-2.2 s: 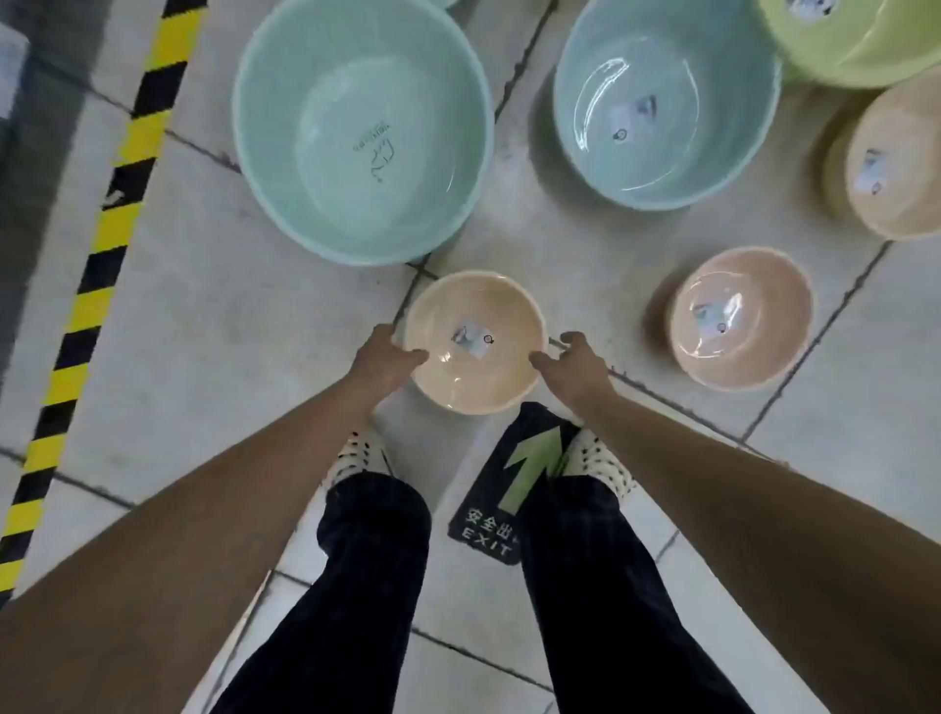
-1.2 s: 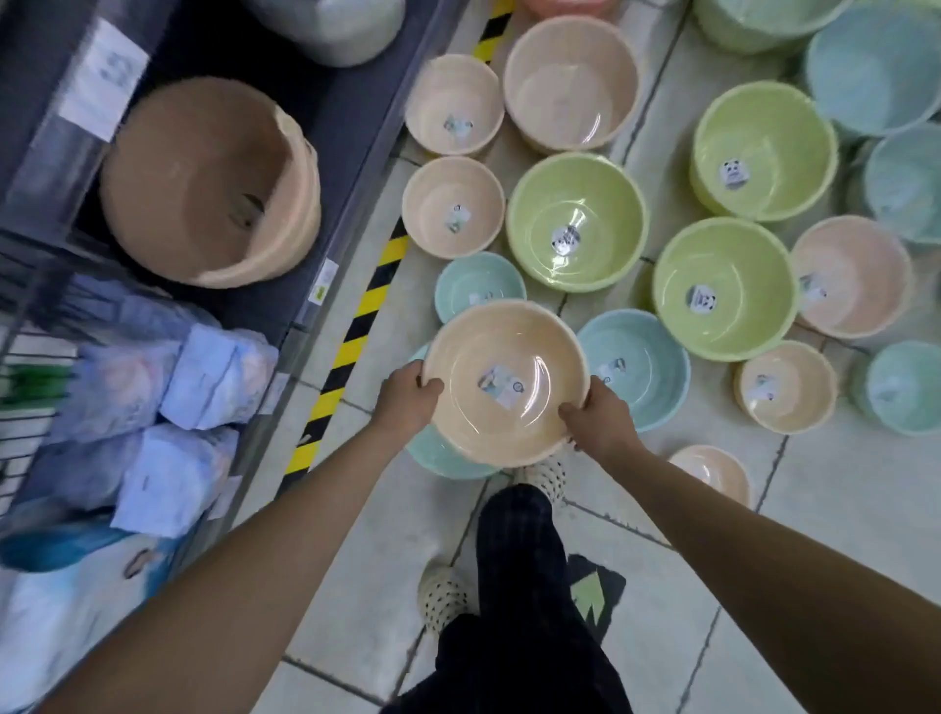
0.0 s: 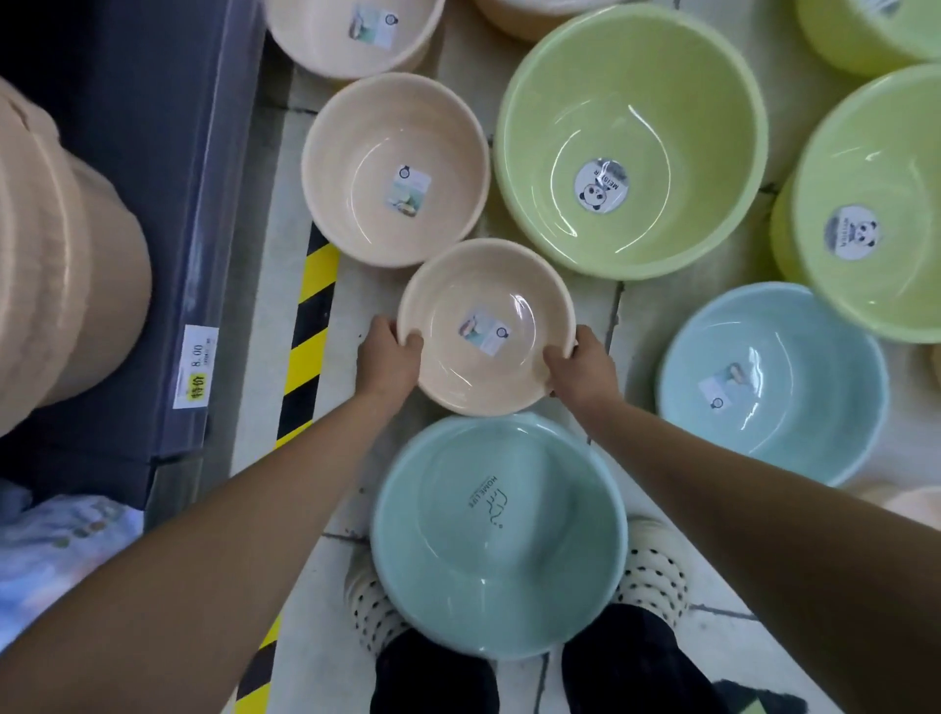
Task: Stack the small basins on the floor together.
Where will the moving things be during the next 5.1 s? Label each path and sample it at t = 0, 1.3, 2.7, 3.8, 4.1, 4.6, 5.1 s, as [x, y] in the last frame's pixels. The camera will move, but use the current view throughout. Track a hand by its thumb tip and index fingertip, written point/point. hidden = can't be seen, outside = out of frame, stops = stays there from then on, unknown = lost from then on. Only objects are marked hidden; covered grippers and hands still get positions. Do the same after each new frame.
small beige basin: [487, 327] outside outside outside outside outside outside
left hand: [415, 333]/[406, 332] outside outside outside outside outside outside
right hand: [549, 350]/[554, 344] outside outside outside outside outside outside

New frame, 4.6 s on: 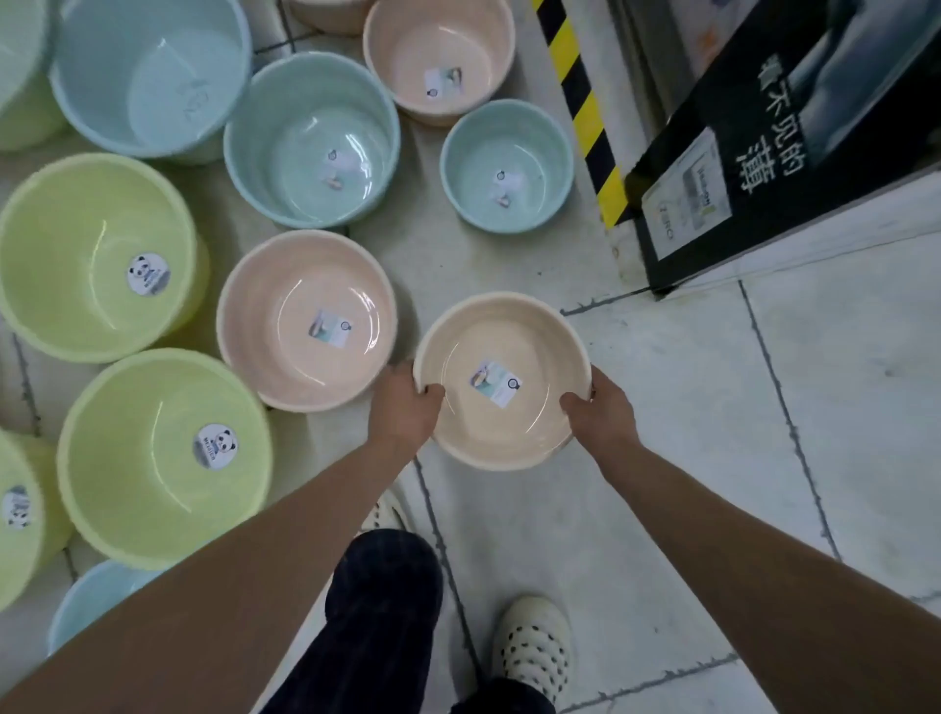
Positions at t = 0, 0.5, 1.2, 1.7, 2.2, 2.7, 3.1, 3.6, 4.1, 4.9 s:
small beige basin: [501, 380] [502, 371] [503, 116] [512, 158] [535, 179] [539, 198] [539, 198] [539, 198] [539, 198] hidden
pale pink basin with sticker: [438, 52] [438, 52] [438, 52] [438, 52] [438, 52] [444, 56] [467, 73] [338, 71] [291, 290] outside
left hand: [435, 388]/[430, 380] [436, 368]/[446, 353] [415, 132]/[428, 124] [455, 165]/[455, 171] [474, 175]/[477, 175] [385, 41]/[368, 38] [392, 70]/[385, 66] [231, 121]/[212, 99] [195, 383]/[182, 374] outside
right hand: [568, 400]/[568, 369] [556, 392]/[562, 367] [571, 155]/[579, 134] [564, 178]/[564, 161] [576, 205]/[587, 192] [491, 36]/[518, 22] [514, 71]/[514, 60] [396, 89]/[390, 64] [338, 290]/[307, 275] outside

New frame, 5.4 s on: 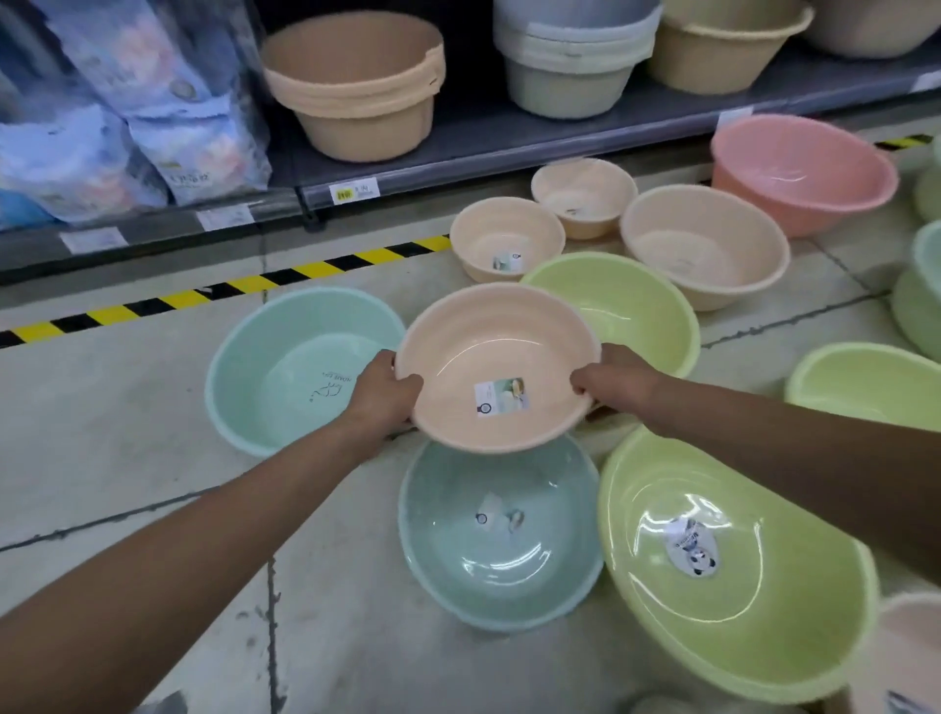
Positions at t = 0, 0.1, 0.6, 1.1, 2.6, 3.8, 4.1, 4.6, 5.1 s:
pale pink basin with sticker: [498, 367] [509, 340] [536, 208] [502, 212] [585, 173] [545, 222] [579, 179] outside outside
pale pink basin with sticker: [507, 238] [507, 238] [507, 238] [507, 238] [565, 204] [525, 253] hidden hidden hidden
pale pink basin with sticker: [584, 194] [584, 194] [584, 194] [584, 194] [584, 194] [524, 270] hidden hidden hidden
left hand: [413, 376]/[411, 366] [429, 345]/[425, 334] [471, 206]/[459, 203] [448, 203]/[451, 206] [536, 154]/[532, 164] [496, 216]/[500, 209] [524, 178]/[530, 167] [859, 313]/[874, 301] outside
right hand: [576, 384]/[568, 370] [586, 359]/[580, 344] [613, 214]/[604, 203] [546, 219]/[551, 211] [611, 190]/[617, 196] [572, 244]/[573, 247] [610, 214]/[616, 216] outside outside

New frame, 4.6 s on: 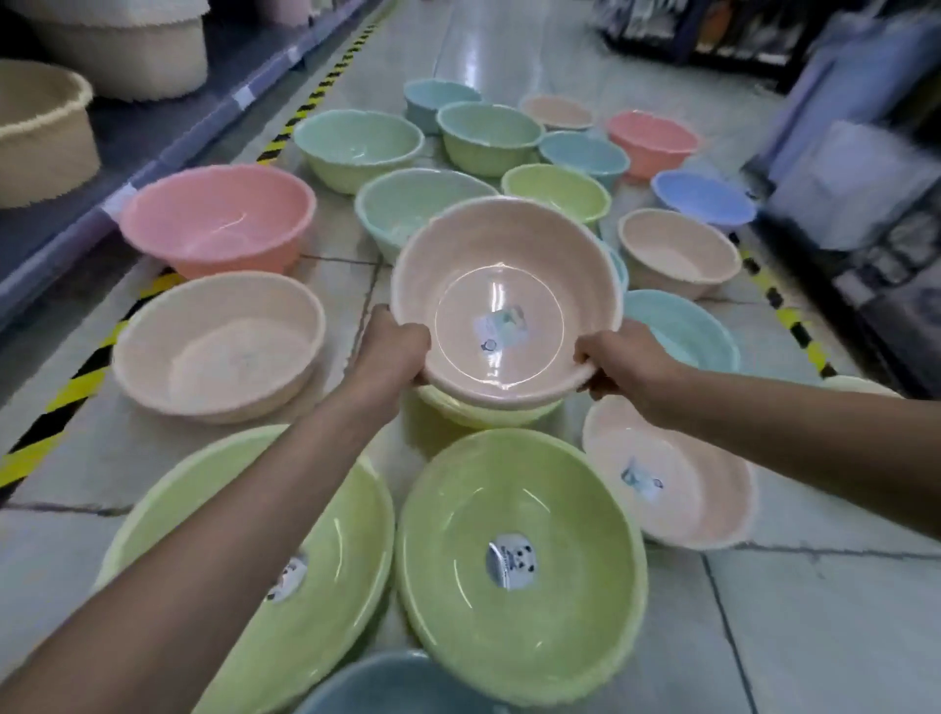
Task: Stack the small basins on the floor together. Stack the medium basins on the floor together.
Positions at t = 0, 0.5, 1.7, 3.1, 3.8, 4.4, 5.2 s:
pale pink basin with sticker: [507, 302] [829, 456] [862, 565] stops
medium pink basin: [669, 471] [669, 471] [669, 471] [715, 323] [684, 368] [647, 339] outside
medium teal basin: [679, 331] [679, 331] [679, 331] hidden [677, 430] hidden hidden
left hand: [423, 341]/[416, 317] [779, 460]/[754, 430] [789, 428]/[788, 434] [648, 335]/[644, 323] [636, 374]/[616, 373] [581, 363]/[573, 350] outside
right hand: [583, 358]/[580, 349] [930, 531]/[915, 514] outside [774, 347]/[772, 336] [749, 385]/[742, 378] [728, 356]/[717, 337] outside/[393, 667]

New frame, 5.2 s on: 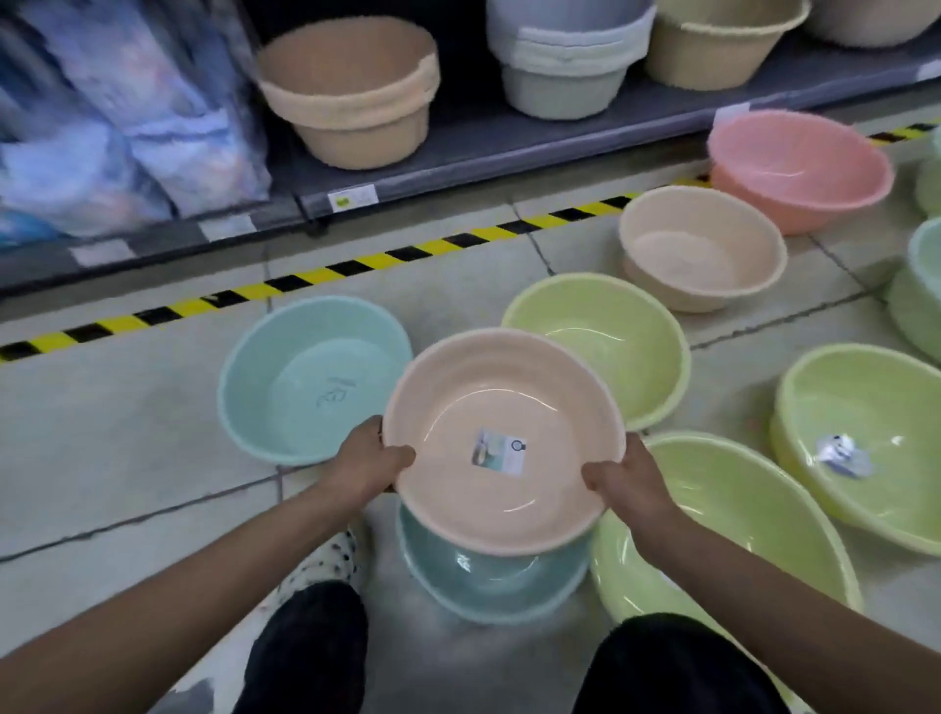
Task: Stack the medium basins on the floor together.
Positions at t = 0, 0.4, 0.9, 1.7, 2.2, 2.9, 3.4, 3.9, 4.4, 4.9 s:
medium pink basin: [503, 440] [489, 499] [489, 506] [798, 457] outside outside outside stops
medium blue basin: [493, 577] hidden hidden hidden hidden outside outside outside hidden hidden
lime green panda basin: [728, 545] [728, 545] [728, 545] [728, 545] [728, 545] [728, 545] [728, 545] [723, 582] [753, 504] [603, 322]
left hand: [408, 458]/[410, 435] [400, 521]/[402, 495] [412, 512]/[409, 482] [687, 424]/[703, 400] outside outside [841, 561]/[845, 550] [634, 526]/[630, 492] [626, 425]/[646, 403] [514, 295]/[521, 286]
right hand: [585, 476]/[592, 442] [562, 521]/[575, 495] [560, 521]/[595, 507] [938, 559]/[935, 542] outside outside outside [803, 688]/[824, 672] [849, 626]/[877, 594] [679, 369]/[693, 365]

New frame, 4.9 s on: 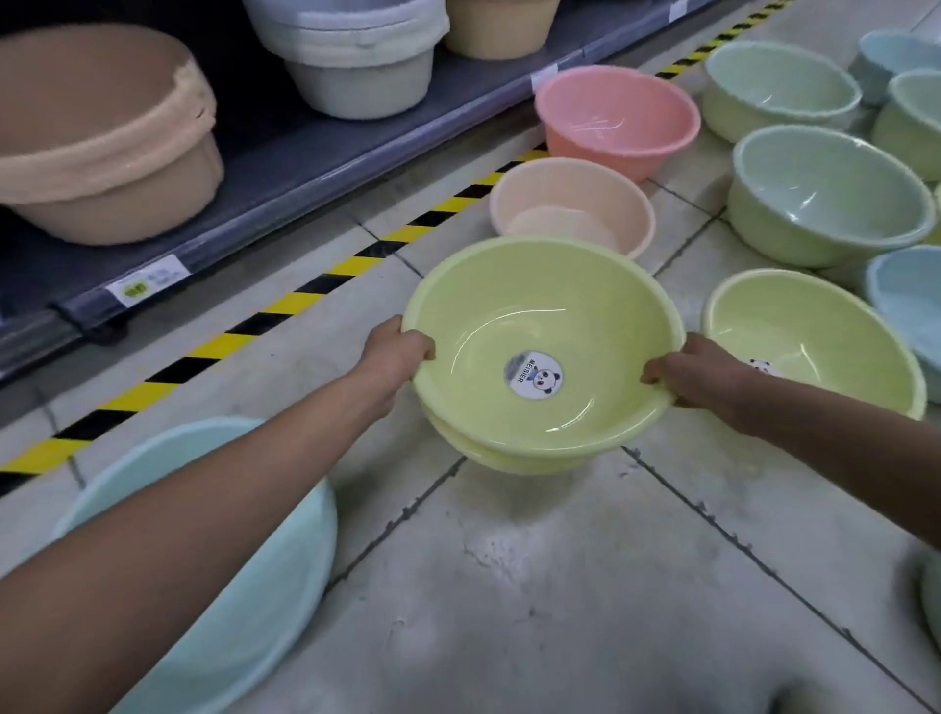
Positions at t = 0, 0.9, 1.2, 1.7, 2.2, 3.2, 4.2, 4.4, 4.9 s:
lime green panda basin: [543, 346] [531, 363] [667, 299] [867, 322] [835, 348] hidden outside outside outside
lime green panda basin: [515, 456] [537, 465] hidden hidden hidden hidden hidden hidden hidden
left hand: [429, 351]/[431, 334] [438, 366]/[439, 348] [554, 289]/[555, 269] [754, 295]/[763, 275] [749, 322]/[749, 307] outside outside outside outside
right hand: [642, 372]/[649, 360] [620, 390]/[624, 372] [766, 350]/[773, 321] outside [903, 404]/[907, 381] unknown

